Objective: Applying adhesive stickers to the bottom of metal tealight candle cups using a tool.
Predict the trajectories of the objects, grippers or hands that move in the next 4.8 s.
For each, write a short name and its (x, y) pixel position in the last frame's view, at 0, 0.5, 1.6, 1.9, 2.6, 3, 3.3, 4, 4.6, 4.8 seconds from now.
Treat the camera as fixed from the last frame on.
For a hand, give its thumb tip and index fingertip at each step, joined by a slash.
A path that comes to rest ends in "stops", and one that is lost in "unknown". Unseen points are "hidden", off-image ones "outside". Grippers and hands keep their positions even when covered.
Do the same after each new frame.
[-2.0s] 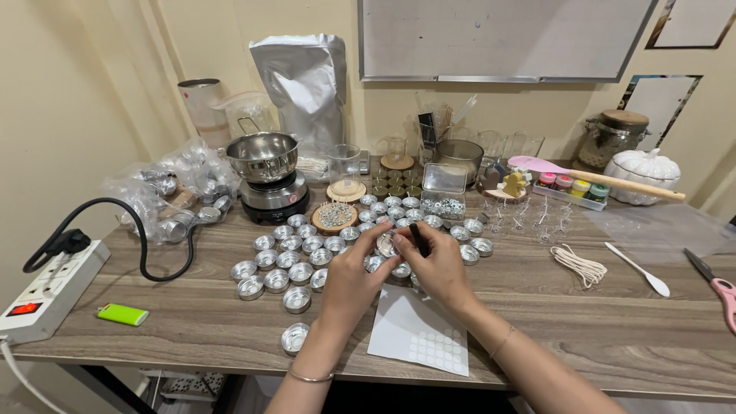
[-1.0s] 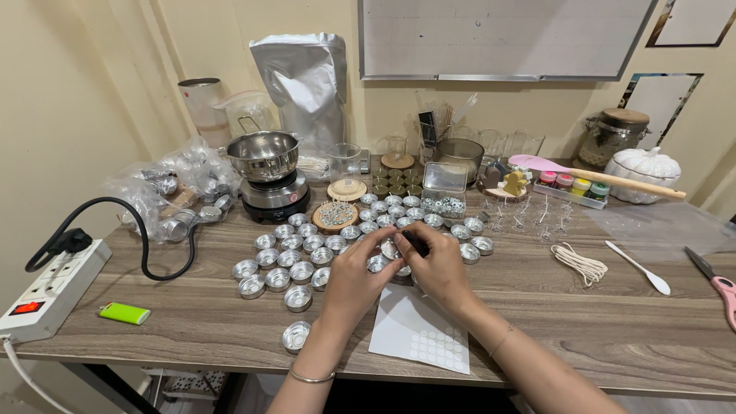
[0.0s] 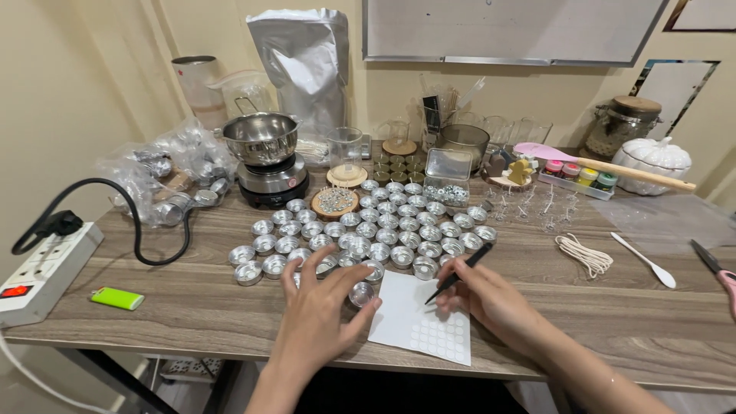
black tweezers: (460, 271) (455, 280) (394, 258) (391, 262) (434, 247) (478, 253) (481, 250) (481, 250) (425, 200) (368, 216)
metal tealight cup: (294, 326) (294, 326) hidden hidden (297, 298) (318, 293) (328, 287) stops
left hand: (375, 304)/(366, 272) (434, 348)/(415, 296) (366, 320)/(347, 278) (364, 318)/(345, 281) (306, 313)/(281, 280) (331, 308)/(293, 272) (262, 277)/(248, 262) (333, 272)/(330, 256) (281, 242)/(278, 233) (278, 235)/(267, 231)
right hand: (458, 261)/(436, 275) (446, 295)/(441, 280) (376, 275)/(383, 264) (375, 279)/(380, 269) (416, 260)/(422, 248) (459, 266)/(462, 254) (464, 263)/(467, 251) (462, 262)/(465, 250) (412, 214)/(411, 207) (367, 224)/(367, 223)

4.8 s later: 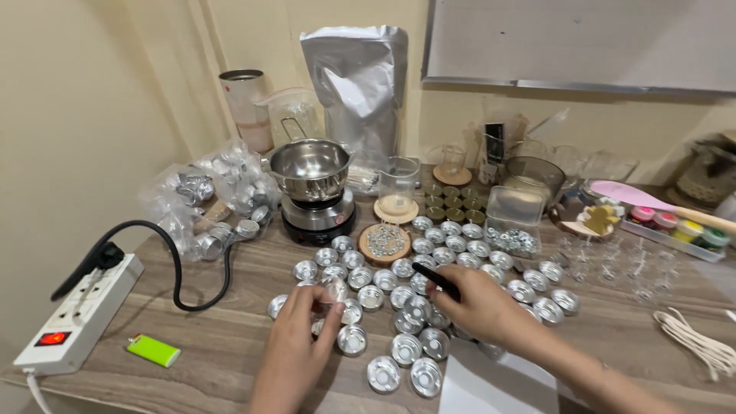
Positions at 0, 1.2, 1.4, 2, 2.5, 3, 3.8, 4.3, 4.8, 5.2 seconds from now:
black tweezers: (437, 281) (371, 249) (368, 253) (413, 292) (555, 406) (547, 373) (456, 351) (566, 315) (547, 323) (537, 320)
metal tealight cup: (425, 376) (425, 376) (425, 376) (425, 376) (419, 382) (412, 388) hidden hidden hidden hidden
metal tealight cup: (333, 291) (303, 285) (284, 282) (277, 276) (463, 368) (491, 390) stops
metal tealight cup: hidden hidden (360, 264) (388, 291) (508, 362) (518, 399) (526, 403) stops
metal tealight cup: hidden hidden hidden hidden hidden hidden (436, 332) (523, 341) stops
left hand: (336, 306)/(323, 299) (321, 302)/(304, 286) (304, 290)/(288, 289) (297, 287)/(268, 259) (469, 396)/(468, 329) (432, 396)/(426, 338) (400, 348)/(400, 297) (394, 350)/(398, 313) (459, 343)/(456, 329) (438, 327)/(444, 320)
right hand: (436, 292)/(434, 287) (371, 256)/(377, 251) (365, 263)/(363, 256) (408, 305)/(391, 289) (567, 399)/(532, 366) (549, 383)/(530, 356) (470, 358)/(452, 335) (551, 326)/(545, 305) (532, 336)/(528, 313) (535, 335)/(533, 318)

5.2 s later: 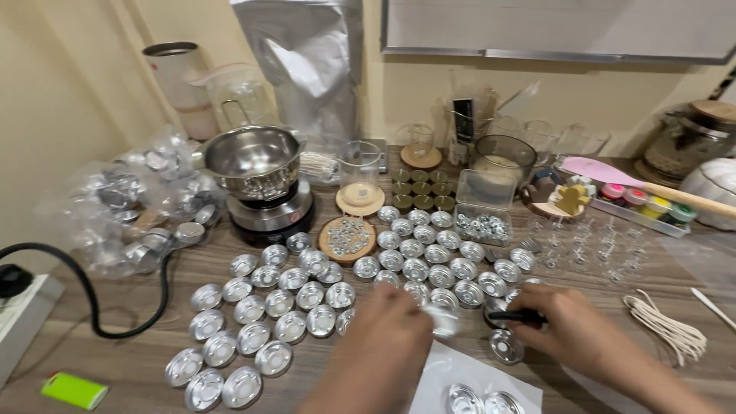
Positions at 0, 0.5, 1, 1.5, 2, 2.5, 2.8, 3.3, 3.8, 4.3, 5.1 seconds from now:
black tweezers: (515, 316) (441, 311) (336, 263) (581, 292) (556, 293) (396, 277) (300, 290) (532, 260) (502, 283) (537, 268) (535, 227)
metal tealight cup: (506, 344) (431, 334) hidden hidden hidden hidden hidden hidden hidden hidden hidden
metal tealight cup: hidden hidden (541, 294) (555, 291) (554, 318) (392, 295) (311, 319) hidden hidden hidden hidden
metal tealight cup: hidden hidden hidden hidden hidden (514, 276) (514, 276) (518, 274) (498, 269) (496, 271) hidden
left hand: (408, 339)/(415, 330) (248, 316)/(250, 290) (263, 310)/(255, 284) (497, 297)/(499, 288) (488, 274)/(491, 272) (278, 285)/(268, 284) (237, 335)/(231, 330) (390, 317)/(386, 302) (464, 321)/(443, 302) (467, 320)/(442, 307) (501, 249)/(498, 244)
right hand: (513, 333)/(511, 313) (444, 328)/(434, 304) (329, 281)/(324, 267) (570, 305)/(568, 295) (559, 312)/(564, 301) (407, 296)/(401, 278) (315, 306)/(315, 294) (524, 275)/(528, 264) (504, 295)/(501, 276) (542, 277)/(539, 258) (548, 246)/(548, 236)

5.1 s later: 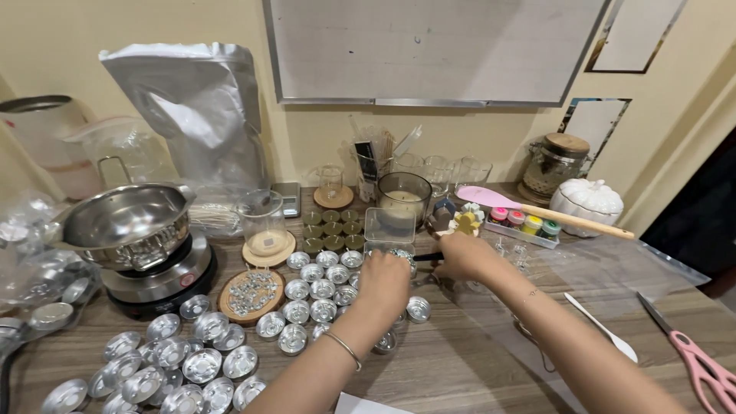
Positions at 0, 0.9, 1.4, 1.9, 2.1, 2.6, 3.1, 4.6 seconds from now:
black tweezers: (428, 256) (464, 192) (455, 187) (434, 172) (431, 166) (431, 171) (485, 151) (509, 156)
flat metal wick holder strip: hidden hidden hidden (384, 188) (384, 168) (331, 163) (444, 167) (472, 170)
left hand: (399, 283)/(397, 277) (394, 186)/(385, 178) (390, 192)/(382, 186) (378, 178)/(372, 180) (360, 163)/(361, 166) (302, 150)/(302, 153) (415, 163)/(415, 169) (404, 181)/(401, 176)
right hand: (440, 274)/(439, 263) (456, 202)/(454, 207) (444, 196)/(445, 188) (430, 179)/(434, 177) (425, 171)/(428, 172) (425, 178)/(424, 177) (470, 161)/(466, 170) (489, 165)/(499, 174)

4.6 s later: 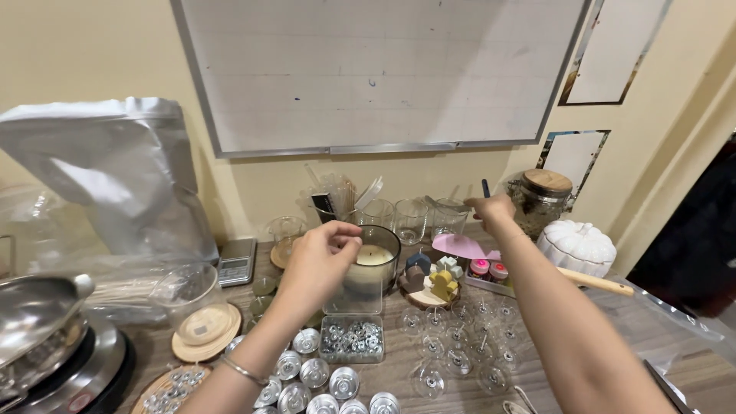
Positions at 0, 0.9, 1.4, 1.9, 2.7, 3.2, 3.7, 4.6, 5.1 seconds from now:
black tweezers: (486, 191) (512, 215) (447, 392) (505, 326) (444, 391) outside outside outside outside
left hand: (357, 242)/(356, 233) outside outside outside outside outside outside outside outside
right hand: (466, 201)/(477, 210) (512, 200)/(488, 211) (435, 401)/(428, 386) (489, 334)/(487, 325) (436, 412)/(430, 389) outside outside outside outside

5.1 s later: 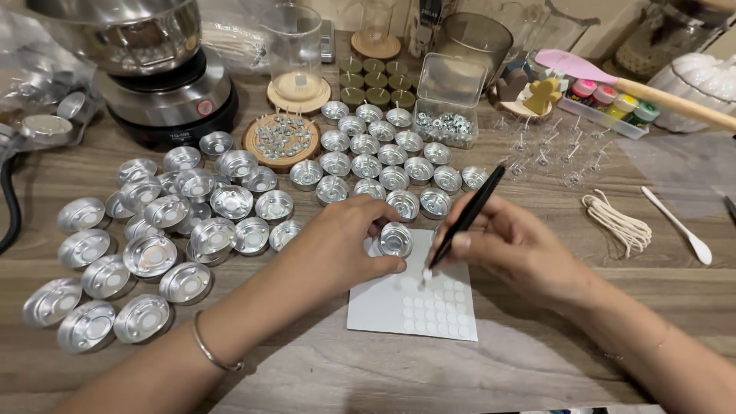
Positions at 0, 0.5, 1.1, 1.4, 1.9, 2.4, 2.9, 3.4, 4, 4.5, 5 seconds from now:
black tweezers: (466, 217) (444, 211) (464, 217) (501, 191) (502, 196) (481, 219) (464, 244) (464, 215) (462, 222) (472, 212) (477, 203)
metal tealight cup: (394, 240) (397, 253) (394, 245) (323, 242) stops
metal tealight cup: (451, 236) (451, 236) (451, 236) (451, 236) (453, 243) (425, 256) (415, 255) (415, 256) (413, 259) (324, 265) hidden
left hand: (400, 268)/(393, 224) (402, 281)/(401, 234) (396, 275)/(398, 232) (316, 270)/(324, 225) (429, 278)/(420, 230) (404, 281)/(411, 219) (415, 284)/(410, 236) (415, 286)/(409, 240) (415, 288)/(407, 241) (331, 296)/(318, 252) (285, 294)/(263, 237)
right hand: (458, 251)/(448, 233) (427, 239)/(425, 215) (431, 251)/(426, 228) (470, 223)/(470, 193) (485, 221)/(483, 198) (470, 246)/(460, 228) (455, 278)/(444, 261) (450, 239)/(442, 228) (439, 246)/(437, 228) (457, 230)/(452, 217) (458, 226)/(453, 208)

